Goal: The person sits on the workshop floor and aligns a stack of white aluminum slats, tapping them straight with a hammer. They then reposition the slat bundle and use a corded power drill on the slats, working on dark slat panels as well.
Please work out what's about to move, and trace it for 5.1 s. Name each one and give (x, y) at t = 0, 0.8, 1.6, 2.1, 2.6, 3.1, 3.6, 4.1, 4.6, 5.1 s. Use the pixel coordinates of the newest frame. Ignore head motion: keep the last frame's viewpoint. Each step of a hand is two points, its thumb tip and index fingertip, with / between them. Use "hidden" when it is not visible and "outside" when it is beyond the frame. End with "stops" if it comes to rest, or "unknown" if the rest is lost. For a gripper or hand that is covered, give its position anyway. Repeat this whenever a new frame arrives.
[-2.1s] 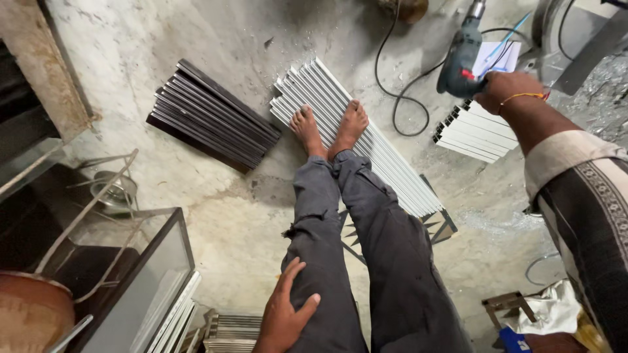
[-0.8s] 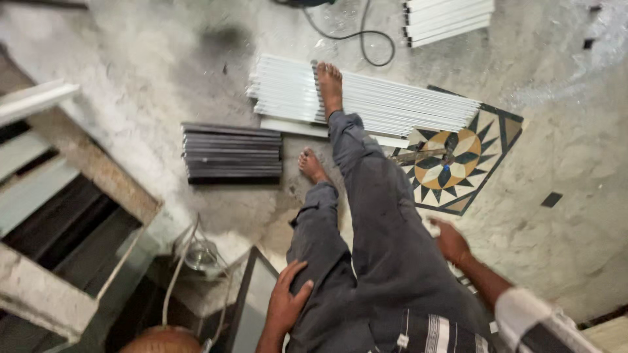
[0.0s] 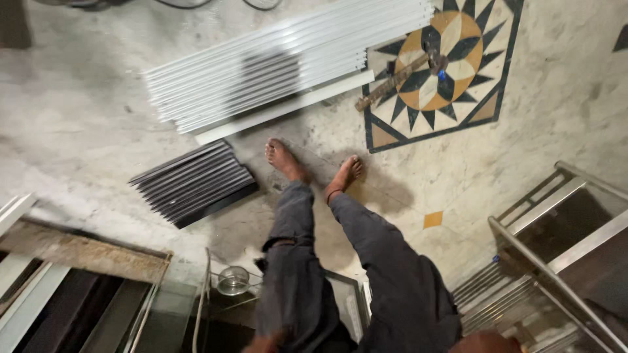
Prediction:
wooden-handled hammer: (404, 75) (404, 75) (404, 75) (410, 84) (419, 115) (376, 124) (377, 117) (383, 115) (370, 124) (363, 127)
single short white aluminum slat: (286, 107) (293, 110) (289, 104) (303, 106) stops
left hand: (288, 337)/(276, 324) (286, 131)/(290, 100) (278, 108)/(290, 91) (294, 98)/(310, 82) (298, 105)/(311, 87) (298, 106)/(313, 89) (303, 110)/(316, 90) stops
right hand: outside (348, 89)/(346, 96) (337, 84)/(341, 92) (399, 80)/(418, 80) (403, 107)/(407, 105) (369, 107)/(376, 107) (369, 98)/(375, 96) (374, 100)/(380, 98) (363, 100)/(369, 104) (358, 104)/(363, 106)

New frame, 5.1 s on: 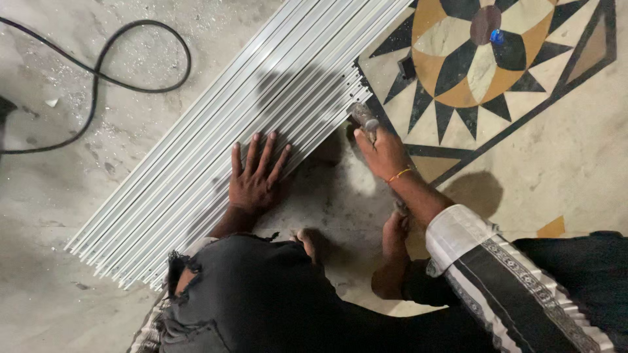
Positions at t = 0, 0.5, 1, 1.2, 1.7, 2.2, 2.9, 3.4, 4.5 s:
wooden-handled hammer: (381, 153) (387, 130) (386, 134) (378, 138) (365, 146) (390, 136) (389, 115) (373, 135) (381, 114)
right hand: (358, 131)/(367, 128) (364, 112)/(373, 103) (361, 112)/(369, 106) (357, 115)/(366, 112) (346, 119)/(355, 115) (371, 114)/(375, 110) (372, 101)/(379, 87) (352, 106)/(361, 97) (357, 95)/(367, 80)

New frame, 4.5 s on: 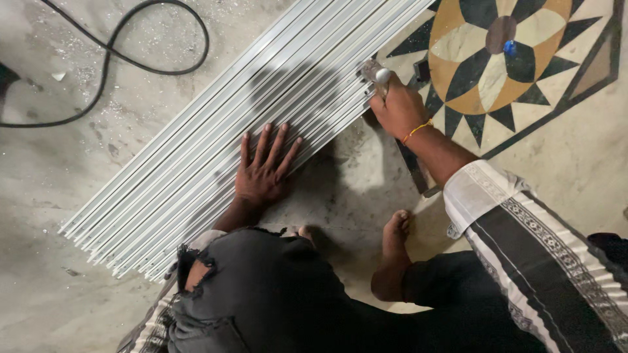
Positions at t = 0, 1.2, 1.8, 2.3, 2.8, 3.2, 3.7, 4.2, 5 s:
wooden-handled hammer: (397, 113) (380, 122) (398, 145) (460, 156) (472, 94) (458, 59) (470, 52) (480, 47) (464, 61)
left hand: (295, 177)/(299, 138) (300, 172)/(300, 134) (296, 168)/(296, 132) (385, 53)/outside (402, 32)/outside (382, 58)/outside (383, 61)/outside (370, 77)/(362, 9) (384, 61)/outside
right hand: (374, 93)/(384, 79) (358, 98)/(368, 88) (383, 117)/(385, 103) (458, 106)/(458, 114) (456, 61)/(460, 61) (434, 35)/(444, 26) (441, 27)/(452, 20) (445, 29)/(450, 15) (437, 24)/(443, 38)

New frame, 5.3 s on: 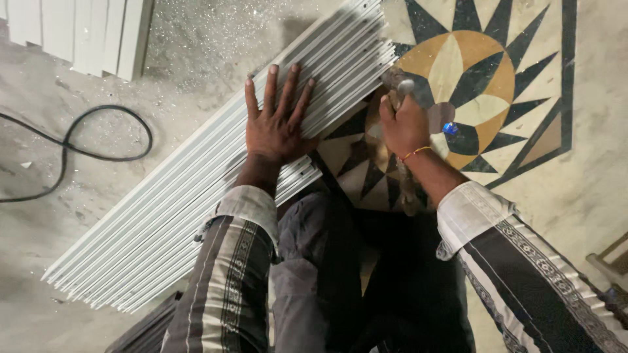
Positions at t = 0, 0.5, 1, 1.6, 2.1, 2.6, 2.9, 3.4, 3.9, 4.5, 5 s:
wooden-handled hammer: (402, 132) (398, 133) (393, 135) (417, 125) (424, 101) (405, 119) (393, 128) (388, 131) (416, 105) (421, 101) (394, 110)
right hand: (382, 97)/(394, 106) (377, 100)/(387, 94) (369, 103)/(380, 101) (391, 91)/(402, 90) (400, 84)/(407, 72) (383, 82)/(393, 92) (371, 87)/(383, 94) (365, 88)/(374, 91) (397, 70)/(405, 56) (393, 69)/(408, 59) (372, 71)/(387, 69)

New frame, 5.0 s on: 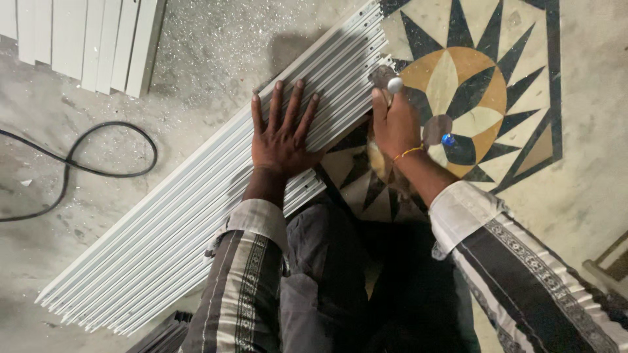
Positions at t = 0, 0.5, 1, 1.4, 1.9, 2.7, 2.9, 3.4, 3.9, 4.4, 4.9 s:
wooden-handled hammer: (392, 123) (400, 116) (412, 100) (389, 120) (384, 131) (423, 83) (406, 100) (387, 108) (416, 93) (420, 74) (402, 100)
right hand: (371, 85)/(385, 84) (379, 84)/(391, 74) (383, 82)/(399, 69) (370, 75)/(385, 63) (360, 91)/(370, 82) (391, 66)/(407, 63) (379, 63)/(393, 58) (364, 66)/(379, 59) (390, 56)/(401, 59) (388, 59)/(406, 59) (370, 62)/(386, 52)

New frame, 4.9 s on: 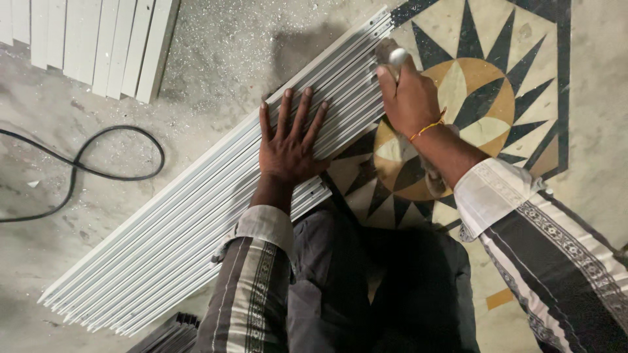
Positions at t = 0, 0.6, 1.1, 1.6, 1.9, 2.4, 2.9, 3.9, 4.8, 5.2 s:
wooden-handled hammer: (410, 106) (387, 120) (420, 90) (421, 76) (399, 91) (386, 103) (414, 78) (399, 84) (407, 148) (400, 88)
right hand: (380, 68)/(395, 58) (356, 70)/(370, 57) (391, 49)/(400, 42) (387, 55)/(407, 40) (374, 48)/(387, 41) (361, 48)/(377, 45) (383, 39)/(395, 31) (366, 42)/(381, 37) (400, 136)/(402, 103) (383, 74)/(396, 32)

